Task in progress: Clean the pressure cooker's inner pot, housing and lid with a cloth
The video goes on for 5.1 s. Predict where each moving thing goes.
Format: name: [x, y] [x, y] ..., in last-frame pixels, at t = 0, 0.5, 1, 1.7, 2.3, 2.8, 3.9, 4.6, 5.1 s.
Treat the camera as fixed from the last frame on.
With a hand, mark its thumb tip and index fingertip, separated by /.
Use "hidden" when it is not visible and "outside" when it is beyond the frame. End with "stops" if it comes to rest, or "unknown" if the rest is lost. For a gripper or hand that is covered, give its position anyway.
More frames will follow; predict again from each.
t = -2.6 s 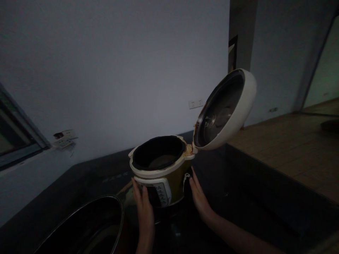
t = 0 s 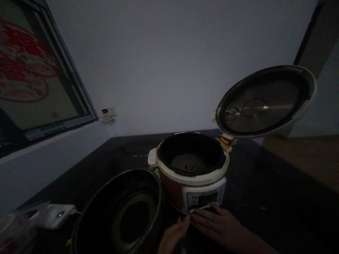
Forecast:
dark inner pot with copper outside: [121, 215] [121, 215] [109, 228] [112, 223] [78, 243] [121, 150] [191, 140] [190, 147] [190, 151]
black and white cloth: [199, 214] [192, 220] [183, 226] stops
right hand: [207, 231]/[192, 224] [187, 235]/[170, 232] [159, 220]/[158, 195] [154, 226]/[161, 188] outside/[145, 184] [183, 165]/[195, 101] [221, 132]/[215, 118] unknown

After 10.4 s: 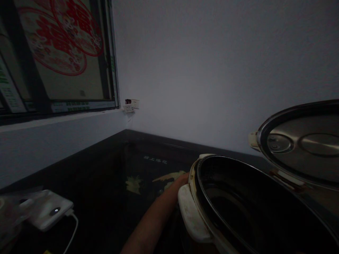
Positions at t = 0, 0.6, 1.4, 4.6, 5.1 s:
black and white cloth: hidden [180, 168] [177, 224] outside outside

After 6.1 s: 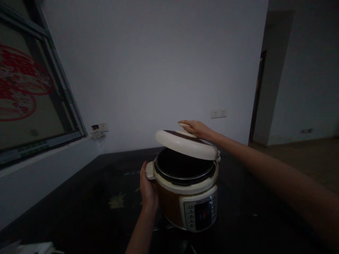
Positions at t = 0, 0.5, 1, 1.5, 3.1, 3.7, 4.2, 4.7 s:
hinged pressure cooker lid: [186, 143] [185, 155] [185, 161] [185, 164] [181, 166] [183, 164] stops
right hand: [183, 127]/[177, 124] [177, 138]/[172, 134] [175, 144]/[170, 139] [175, 147]/[170, 141] [169, 146]/[174, 143] [169, 148]/[171, 144] [171, 149]/[171, 146] [172, 149]/[171, 146]

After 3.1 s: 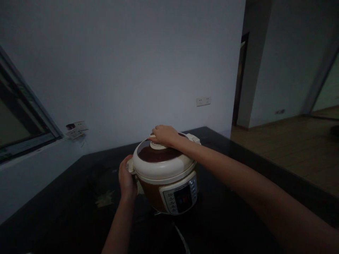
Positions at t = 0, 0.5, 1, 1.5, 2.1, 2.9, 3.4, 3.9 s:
brown and cream pressure cooker: [167, 182] [167, 182] [167, 182] [167, 182] [167, 182] [167, 182] [169, 179] [173, 170]
hinged pressure cooker lid: [164, 157] [165, 155] [166, 156] [166, 155] [166, 153] [163, 154] [165, 153] [175, 146]
left hand: [129, 161]/[131, 156] [129, 161]/[131, 157] [129, 161]/[131, 157] [128, 161]/[131, 157] [128, 165]/[135, 160] [131, 159]/[139, 156] [137, 155]/[143, 152] [148, 148]/[153, 145]
right hand: [148, 139]/[154, 135] [148, 141]/[152, 137] [150, 142]/[152, 138] [151, 142]/[151, 138] [208, 124]/[199, 128] [199, 136]/[186, 140] [200, 135]/[190, 138] [205, 134]/[197, 135]

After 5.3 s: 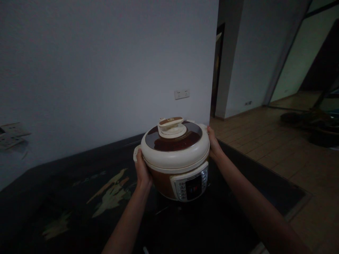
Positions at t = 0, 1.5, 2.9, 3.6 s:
black and white cloth: [144, 250] outside [205, 225] [213, 225]
left hand: [141, 148]/[146, 145] outside [185, 240]/[191, 220] outside/[208, 228]
right hand: [207, 126]/[196, 128] outside/[151, 241] [225, 212]/[213, 201] [223, 214]/[212, 196]

